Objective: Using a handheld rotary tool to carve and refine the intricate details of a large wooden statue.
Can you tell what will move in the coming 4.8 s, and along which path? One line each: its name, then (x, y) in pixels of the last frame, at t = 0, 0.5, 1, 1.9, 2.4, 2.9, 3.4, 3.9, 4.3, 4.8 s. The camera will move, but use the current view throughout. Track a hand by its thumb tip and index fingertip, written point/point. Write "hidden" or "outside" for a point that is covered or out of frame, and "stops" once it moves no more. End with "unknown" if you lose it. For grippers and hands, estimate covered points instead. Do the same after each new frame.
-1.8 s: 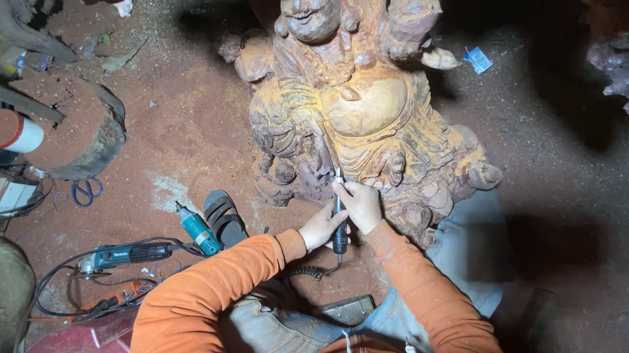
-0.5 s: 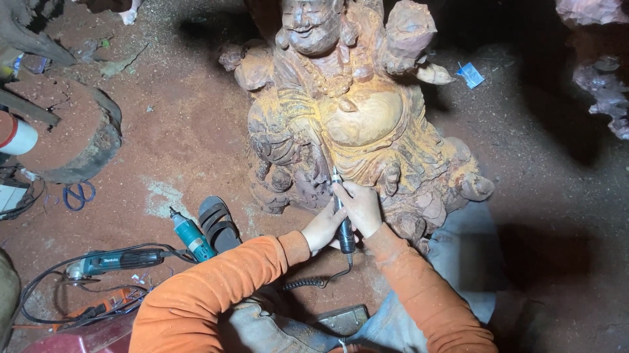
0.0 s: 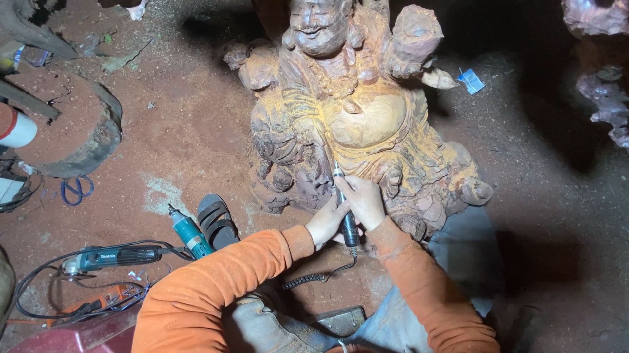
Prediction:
black handheld rotary carving tool: (346, 208) (347, 209) (346, 213) (342, 208) (341, 213) (342, 224) (346, 216) (348, 212) stops
left hand: (359, 200)/(359, 205) (355, 200)/(356, 199) (355, 205)/(356, 208) (358, 203)/(357, 212) (356, 207)/(354, 215) (354, 219)/(352, 225) (355, 215)/(353, 216) (357, 213)/(354, 211) (358, 210)/(354, 209) (353, 205)/(350, 202)
right hand: (338, 177)/(338, 183) (340, 179)/(343, 190) (340, 182)/(343, 196) (336, 177)/(338, 192) (336, 180)/(337, 194) (338, 192)/(341, 207) (348, 191)/(347, 199) (351, 188)/(349, 194) (353, 186)/(349, 194) (347, 183)/(345, 190)

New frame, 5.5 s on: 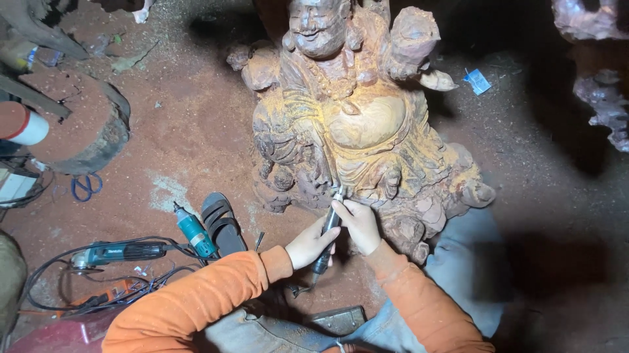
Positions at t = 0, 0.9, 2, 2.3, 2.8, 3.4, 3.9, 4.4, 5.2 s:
black handheld rotary carving tool: (330, 229) (352, 205) (359, 204) (358, 203) (355, 198) (361, 197) (361, 194) (360, 190) (355, 198)
left hand: (339, 229)/(338, 227) (360, 214)/(358, 184) (366, 212)/(370, 182) (365, 209)/(369, 179) (363, 204)/(365, 174) (370, 204)/(376, 174) (369, 202)/(374, 173) (367, 194)/(372, 168) (360, 207)/(368, 182)
right hand: (334, 204)/(333, 211) (352, 192)/(351, 205) (365, 188)/(362, 204) (363, 185)/(361, 201) (360, 179)/(359, 199) (367, 178)/(360, 191) (374, 170)/(365, 174) (376, 168)/(367, 168) (366, 179)/(356, 181)

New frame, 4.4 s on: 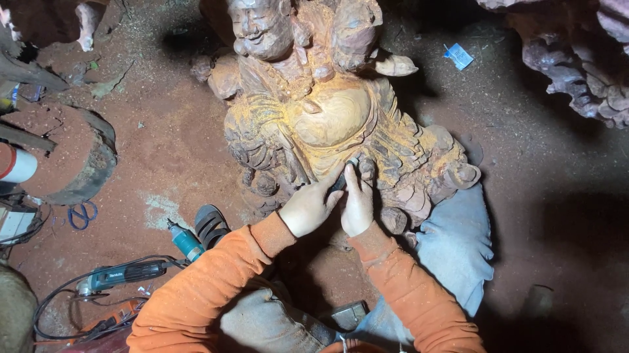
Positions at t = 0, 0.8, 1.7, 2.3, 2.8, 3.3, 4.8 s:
black handheld rotary carving tool: (337, 186) (334, 195) (328, 203) (324, 201) (321, 212) (312, 224) (341, 233)
left hand: (343, 190)/(347, 162) (339, 204)/(345, 177) (335, 212)/(340, 181) (329, 209)/(334, 181) (328, 220)/(334, 189) (315, 234)/(321, 204) (349, 241)/(349, 205)
right hand: (349, 162)/(342, 163) (342, 174)/(334, 177) (338, 185)/(331, 194) (334, 183)/(328, 192) (331, 197)/(327, 205) (315, 209)/(312, 215) (349, 207)/(344, 214)

